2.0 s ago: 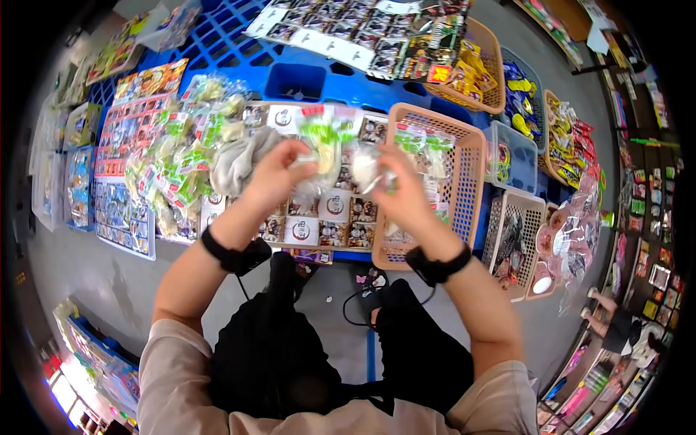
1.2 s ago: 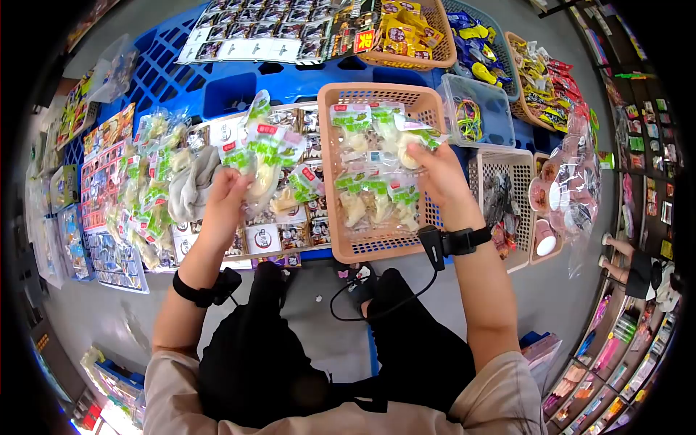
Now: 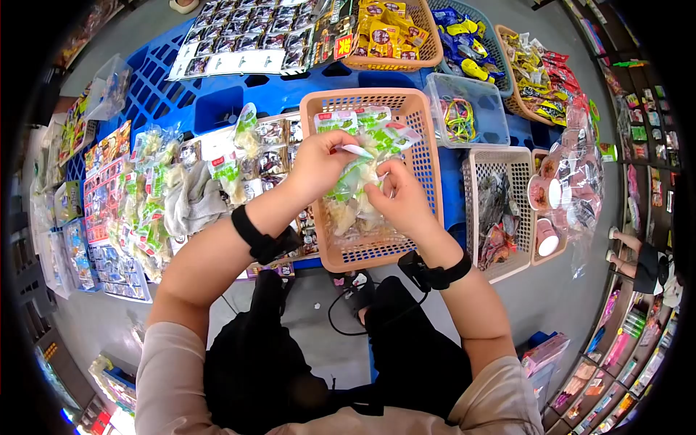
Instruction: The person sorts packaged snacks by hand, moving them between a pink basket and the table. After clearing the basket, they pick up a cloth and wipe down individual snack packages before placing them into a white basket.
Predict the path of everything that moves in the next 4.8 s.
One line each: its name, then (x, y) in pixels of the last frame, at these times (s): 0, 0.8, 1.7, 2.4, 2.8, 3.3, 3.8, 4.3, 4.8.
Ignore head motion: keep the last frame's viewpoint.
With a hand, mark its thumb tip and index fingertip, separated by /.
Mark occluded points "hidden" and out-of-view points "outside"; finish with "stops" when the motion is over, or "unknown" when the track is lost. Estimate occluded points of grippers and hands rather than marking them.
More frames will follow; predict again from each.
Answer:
clear snack packet with green label: (350, 172) (327, 125) (399, 137) (382, 127) stops
clear snack packet with green label: (368, 181) (412, 118) (404, 166) (399, 166) (396, 165) (396, 165) (396, 165) hidden hidden
clear snack packet with green label: (228, 177) (228, 177) (228, 177) (228, 177) (236, 192) (223, 134) (339, 189) (338, 172) (338, 172)
clear snack packet with green label: (280, 197) (280, 197) (280, 197) (280, 197) (270, 204) (259, 252) (411, 223) (399, 177) (400, 161)
left hand: (356, 154)/(359, 140) (322, 141)/(319, 135) (381, 166)/(376, 152) (355, 207)/(356, 187) (241, 177)/(223, 154) (223, 139)/(216, 130) (342, 171)/(350, 154) (395, 201)/(386, 184) (154, 165)/(143, 153)
right hand: (364, 189)/(376, 176) (419, 147)/(415, 129) (406, 138)/(401, 131) (405, 157)/(412, 154) (288, 175)/(286, 166) (292, 237)/(285, 229) (425, 224)/(427, 197) (405, 172)/(408, 155) (356, 145)/(349, 131)

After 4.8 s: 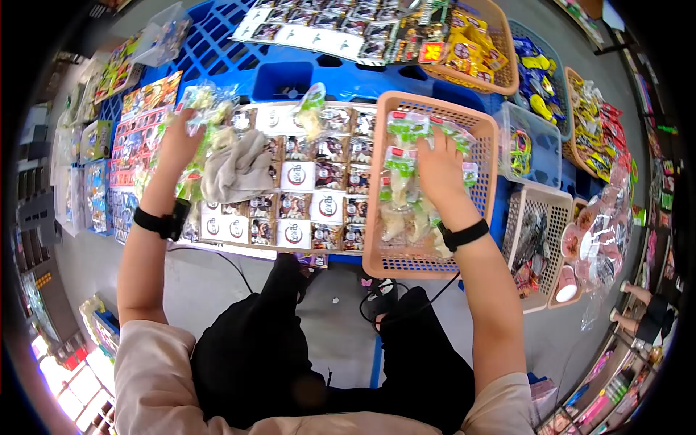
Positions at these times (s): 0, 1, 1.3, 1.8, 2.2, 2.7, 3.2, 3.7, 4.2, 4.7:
clear snack packet with green label: (310, 112) (290, 145) (479, 175) (490, 192) (482, 186) (459, 177) (415, 173) (417, 168) stops
clear snack packet with green label: (196, 113) (187, 122) (403, 152) (436, 131) (451, 143) (424, 126) stops
left hand: (203, 122)/(193, 107) (188, 146)/(173, 132) (378, 179)/(378, 159) (424, 160)/(431, 150) (437, 182)/(442, 148) (452, 141)/(451, 151) (328, 133)/(328, 113) (170, 172)/(151, 163) (181, 186)/(168, 175) (188, 187)/(170, 177)
right hand: (424, 154)/(421, 138) (308, 150)/(309, 133) (469, 179)/(462, 169) (489, 195)/(484, 184) (480, 206)/(479, 188) (454, 209)/(453, 188) (416, 200)/(421, 196) (426, 204)/(442, 194) (369, 188)/(376, 180) (198, 200)/(196, 193)

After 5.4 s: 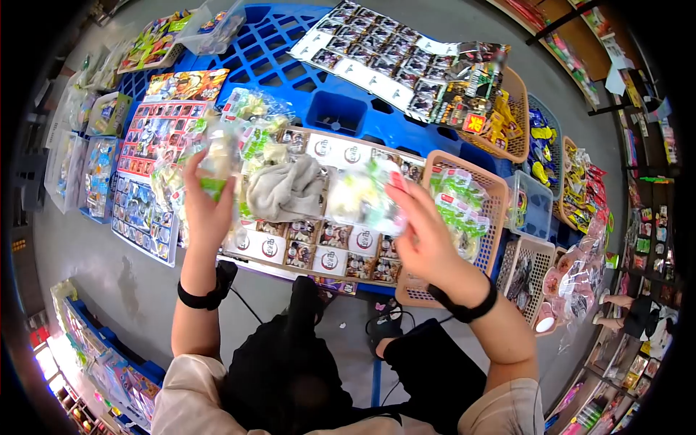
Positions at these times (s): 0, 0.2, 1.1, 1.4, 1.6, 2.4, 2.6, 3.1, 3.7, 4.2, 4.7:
clear snack packet with green label: (364, 196) (447, 256) (463, 267) (404, 261) (418, 259) hidden hidden hidden hidden hidden hidden
clear snack packet with green label: (215, 161) (349, 173) (446, 204) (457, 211) (462, 211) (464, 259) (467, 255) (467, 255) (467, 255) hidden hidden
clear snack packet with green label: (231, 221) (324, 235) (386, 254) (405, 245) (408, 244) (410, 244) (411, 244) (417, 251) (455, 239) (445, 262) (426, 261)
left hand: (229, 178)/(204, 152) (343, 192)/(341, 134) (429, 217)/(444, 209) (439, 219)/(451, 210) (441, 218)/(455, 208) (436, 275)/(458, 242) (438, 258)/(456, 226) (449, 254)/(466, 237) (449, 238)/(467, 207) (450, 253)/(470, 249) (446, 240)/(432, 243)
right hand: (409, 227)/(390, 186) (479, 265)/(484, 248) (493, 256)/(494, 250) (422, 265)/(420, 257) (441, 253)/(448, 236) (457, 283)/(461, 264) (476, 257)/(483, 249) (475, 267)/(484, 252) (494, 241)/(488, 234) (484, 243)/(476, 240) (448, 272)/(442, 266)

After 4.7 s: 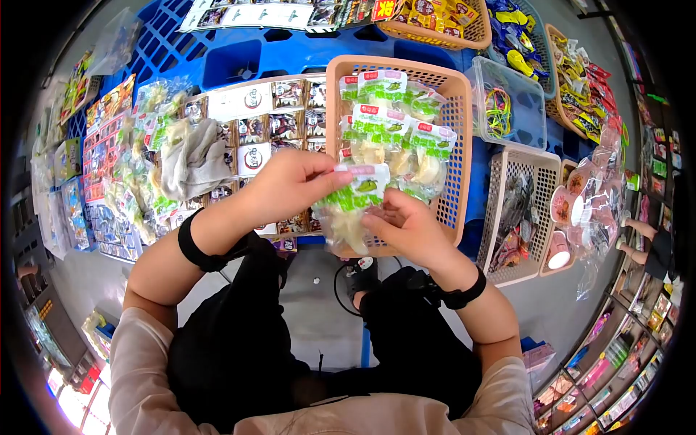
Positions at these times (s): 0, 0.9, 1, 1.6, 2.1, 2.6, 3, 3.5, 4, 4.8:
clear snack packet with green label: (352, 201) (366, 195) stops
clear snack packet with green label: hidden (143, 184) (143, 184) (136, 189) (219, 193) (271, 169) (291, 164) (288, 163) (279, 163) (356, 212)
clear snack packet with green label: hidden hidden hidden (153, 187) (271, 163) (366, 169) (416, 180) (427, 200) (429, 197) (414, 178)
left hand: (343, 171)/(332, 180) (160, 189)/(127, 180) (161, 190)/(130, 177) (147, 198)/(135, 192) (234, 206)/(239, 165) (284, 164)/(295, 142) (303, 164)/(312, 142) (299, 161)/(307, 138) (290, 161)/(299, 133) (374, 228)/(361, 220)
right hand: (367, 216)/(363, 206) (415, 197)/(427, 203) (412, 193)/(424, 198) (366, 174)/(379, 173) (287, 213)/(287, 185) (376, 172)/(369, 161) (432, 182)/(438, 166) (437, 199)/(452, 185) (445, 198)/(456, 180) (415, 178)/(409, 155)

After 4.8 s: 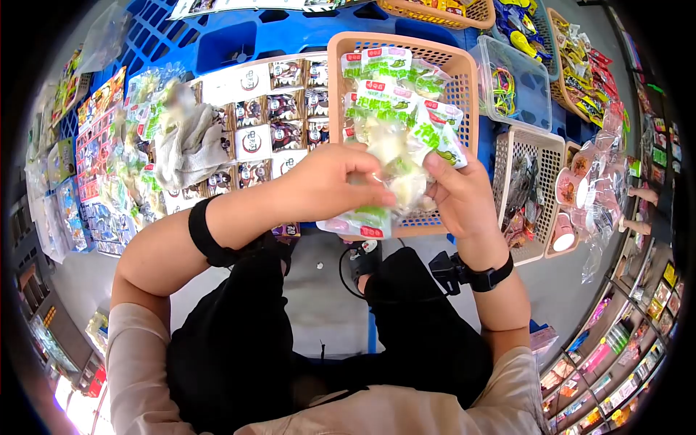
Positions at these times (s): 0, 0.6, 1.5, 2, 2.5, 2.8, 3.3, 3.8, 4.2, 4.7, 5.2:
clear snack packet with green label: (368, 190) (347, 179) (351, 164) (364, 182) (392, 144) (376, 143) (452, 79) (437, 77) (434, 76) hidden hidden
clear snack packet with green label: (424, 156) (454, 180) (425, 169) (432, 175) stops
clear snack packet with green label: hidden hidden hidden hidden hidden hidden hidden hidden hidden (146, 184) (129, 208)
clear snack packet with green label: hidden hidden hidden hidden hidden hidden hidden hidden hidden (123, 187) (116, 210)
left hand: (387, 207)/(372, 200) (361, 182)/(348, 184) (344, 168)/(352, 159) (335, 180)/(382, 138) (368, 154)/(368, 133) (353, 112)/(356, 140) (299, 112)/(312, 118) (160, 145)/(162, 136) (147, 189)/(119, 190) (146, 191)/(125, 190) (125, 214)/(124, 214)
right hand: (428, 154)/(419, 131) (469, 174)/(467, 166) (426, 194)/(422, 185) (409, 159)/(423, 124) (412, 161)/(414, 158) (393, 169)/(399, 157) (445, 102)/(469, 80) (432, 102)/(440, 79) (436, 106)/(443, 78) (243, 161)/(228, 134) (235, 175)/(225, 153)

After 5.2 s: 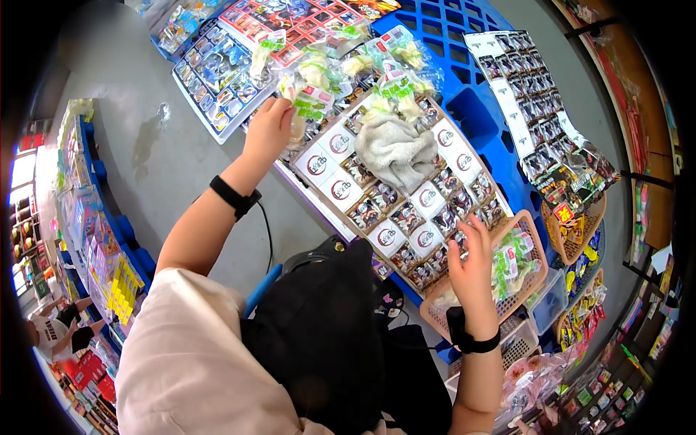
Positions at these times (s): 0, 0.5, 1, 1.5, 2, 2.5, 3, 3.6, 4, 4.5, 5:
clear snack packet with green label: (306, 111) (481, 199) (547, 286) (528, 279) (540, 285) (540, 285) (540, 285) (540, 285) (540, 285) (540, 285) hidden
clear snack packet with green label: (289, 91) (459, 131) (530, 265) (522, 254) (536, 271) (527, 305) (539, 323) (552, 307) (525, 301) (492, 286) (542, 290)
clear snack packet with green label: hidden hidden (505, 281) (501, 270) (502, 282) (502, 293) (516, 274) (493, 262) (522, 264) (513, 256) (513, 266)
left hand: (293, 107)/(291, 105) (450, 173)/(459, 162) (514, 282)/(516, 265) (510, 266)/(514, 250) (504, 283)/(511, 284) (482, 298)/(496, 306) (494, 282)/(502, 286) (473, 254)/(475, 253) (507, 260)/(513, 264) (488, 250)/(491, 259) (487, 250)/(492, 261)
right hand: (455, 242)/(463, 224) (474, 271)/(489, 250) (546, 293)/(545, 285) (496, 269)/(513, 261) (523, 281)/(522, 267) (526, 304)/(528, 291) (535, 325)/(551, 331) (541, 318)/(543, 308) (524, 307)/(527, 312) (493, 286)/(496, 284) (547, 290)/(543, 286)

